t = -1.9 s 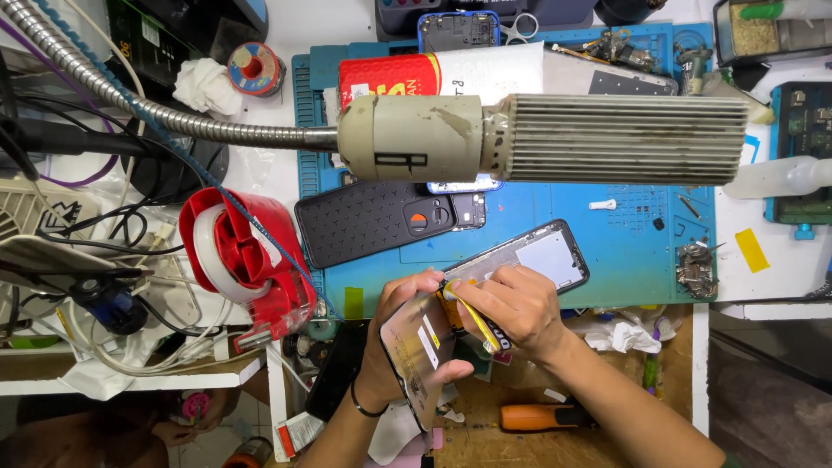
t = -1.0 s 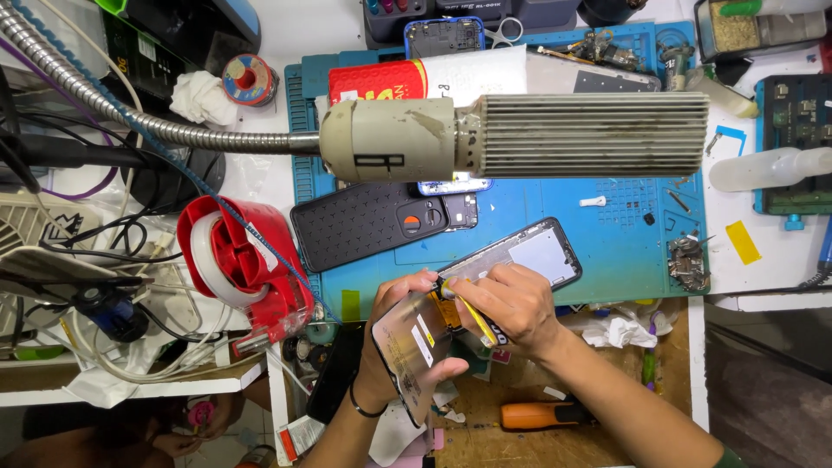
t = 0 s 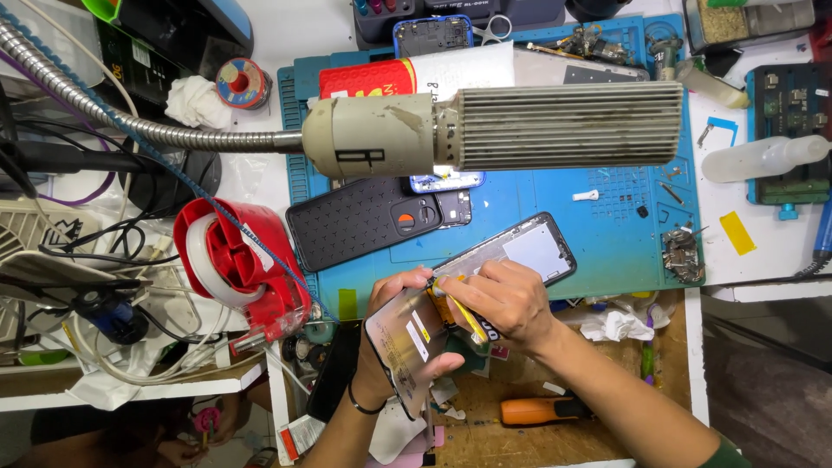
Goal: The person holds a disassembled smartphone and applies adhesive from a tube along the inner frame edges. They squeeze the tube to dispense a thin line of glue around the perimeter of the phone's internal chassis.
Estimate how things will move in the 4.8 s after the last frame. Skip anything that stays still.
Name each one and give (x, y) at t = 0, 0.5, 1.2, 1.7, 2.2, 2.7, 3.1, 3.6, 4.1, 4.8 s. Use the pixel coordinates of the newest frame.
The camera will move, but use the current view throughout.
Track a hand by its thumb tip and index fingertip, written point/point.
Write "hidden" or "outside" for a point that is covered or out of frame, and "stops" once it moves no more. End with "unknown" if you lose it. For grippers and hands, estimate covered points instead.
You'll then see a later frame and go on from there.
right hand: (450, 294)/(443, 281) (454, 290)/(445, 279) (452, 291)/(445, 280) (455, 290)/(446, 278) (460, 290)/(451, 276) (460, 291)/(451, 276) (463, 288)/(455, 275) (468, 287)/(458, 274) (469, 284)/(460, 274) (471, 282)/(464, 271)

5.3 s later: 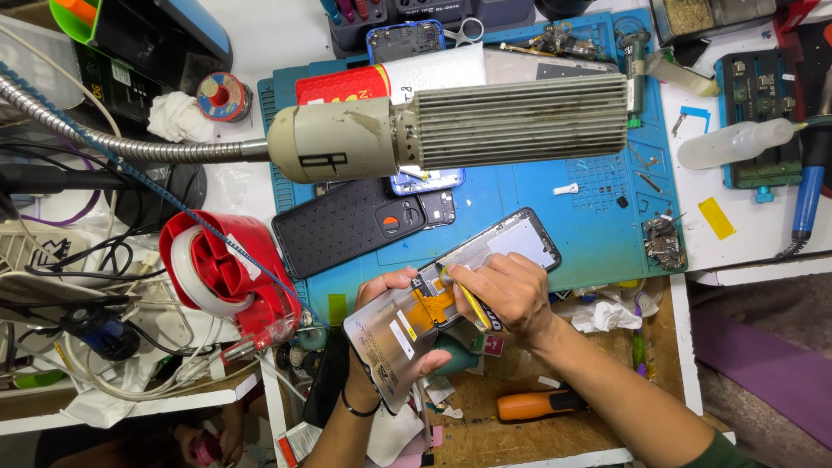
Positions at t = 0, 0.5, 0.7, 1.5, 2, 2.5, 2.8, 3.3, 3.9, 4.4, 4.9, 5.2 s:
yellow glue tube: (474, 306) (477, 304) (478, 304) (482, 301) (484, 300) (488, 298) (489, 297) (492, 295) (494, 293) (497, 292) stops
right hand: (461, 277)/(452, 269) (463, 276)/(456, 266) (462, 276)/(457, 268) (466, 274)/(459, 266) (468, 273)/(463, 264) (471, 272)/(466, 263) (473, 272)/(468, 262) (475, 271)/(469, 260) (478, 270)/(472, 259) (480, 269)/(475, 256) stops

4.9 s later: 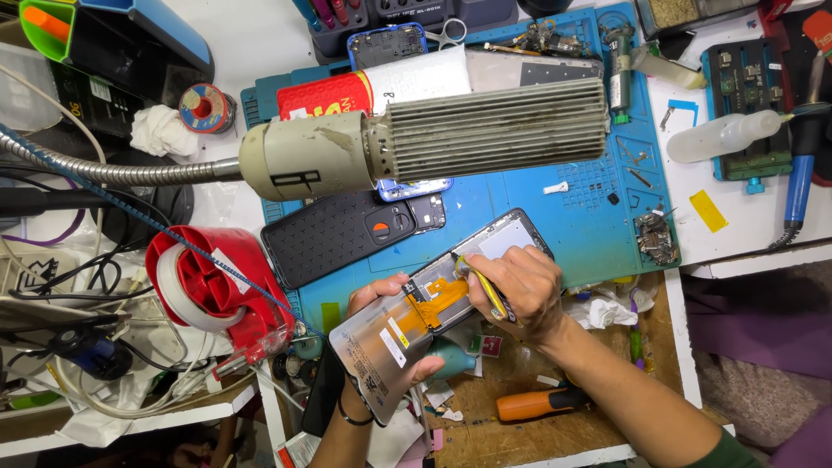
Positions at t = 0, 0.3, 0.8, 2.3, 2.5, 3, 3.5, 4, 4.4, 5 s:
yellow glue tube: (490, 292) (490, 291) (492, 291) (496, 289) (495, 290) (500, 286) (504, 283) (506, 280) (508, 278) (512, 277)
right hand: (473, 272)/(468, 257) (474, 271)/(469, 256) (474, 272)/(469, 255) (479, 270)/(475, 254) (477, 271)/(474, 255) (486, 266)/(481, 251) (489, 264)/(483, 249) (493, 263)/(487, 248) (495, 261)/(490, 246) (497, 259)/(493, 244)

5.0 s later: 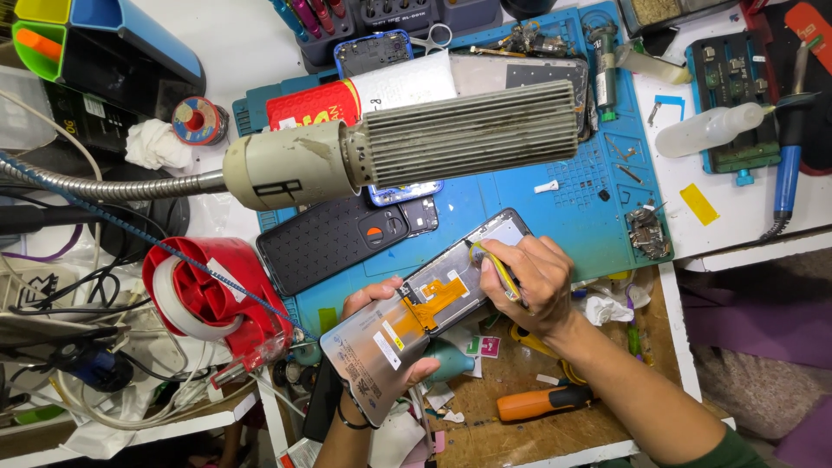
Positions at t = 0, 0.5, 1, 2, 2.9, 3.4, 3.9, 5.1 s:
yellow glue tube: (504, 276) (505, 271) (507, 268) (511, 264) (516, 260) (522, 259) stops
right hand: (488, 258)/(484, 244) (492, 256)/(488, 242) (495, 255)/(491, 241) (498, 254)/(495, 239) (504, 252)/(502, 234) (509, 249)/(507, 234) (505, 248)/(502, 235) (510, 246)/(509, 231)

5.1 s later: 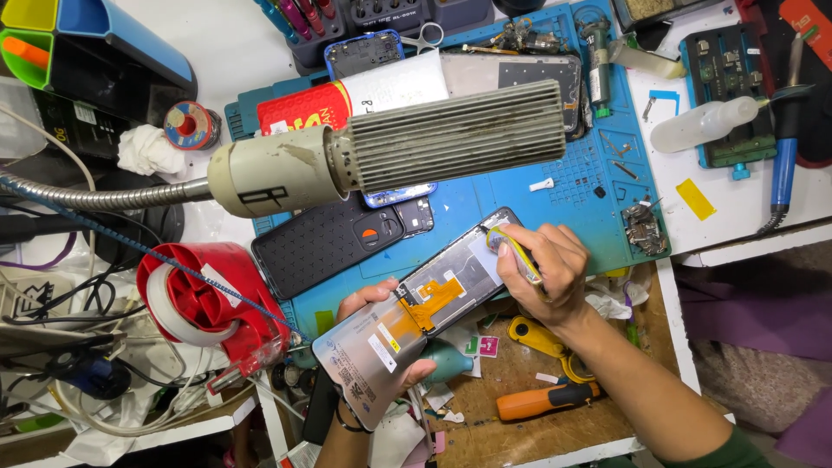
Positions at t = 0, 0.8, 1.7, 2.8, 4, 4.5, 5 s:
yellow glue tube: (517, 256) (516, 255) (529, 249) (544, 247) stops
right hand: (505, 245)/(504, 230) (502, 246)/(501, 231) (513, 237)/(513, 222) (524, 233)/(526, 216) stops

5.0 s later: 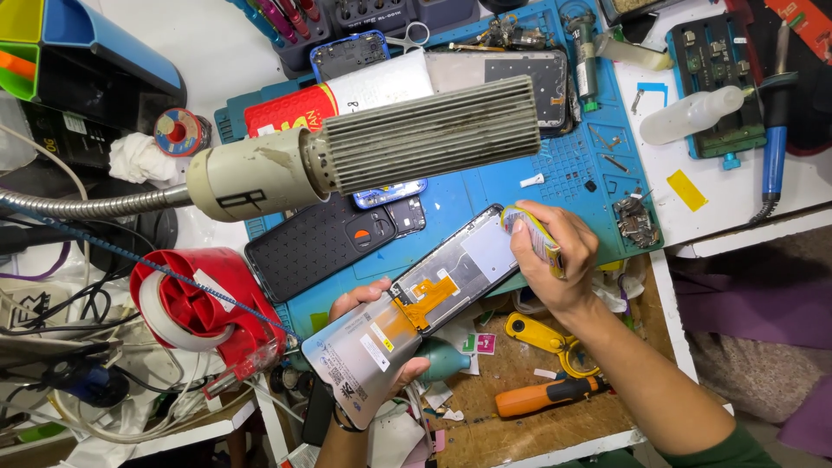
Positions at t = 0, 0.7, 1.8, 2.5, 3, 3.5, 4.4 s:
yellow glue tube: (537, 238) (540, 237) (542, 237) (549, 238) (560, 231) stops
right hand: (520, 223)/(520, 207) (524, 221)/(525, 205) (527, 222)/(527, 204) (534, 221)/(536, 206) (538, 217)/(539, 199) (534, 215)/(531, 198) (535, 214)/(530, 201)

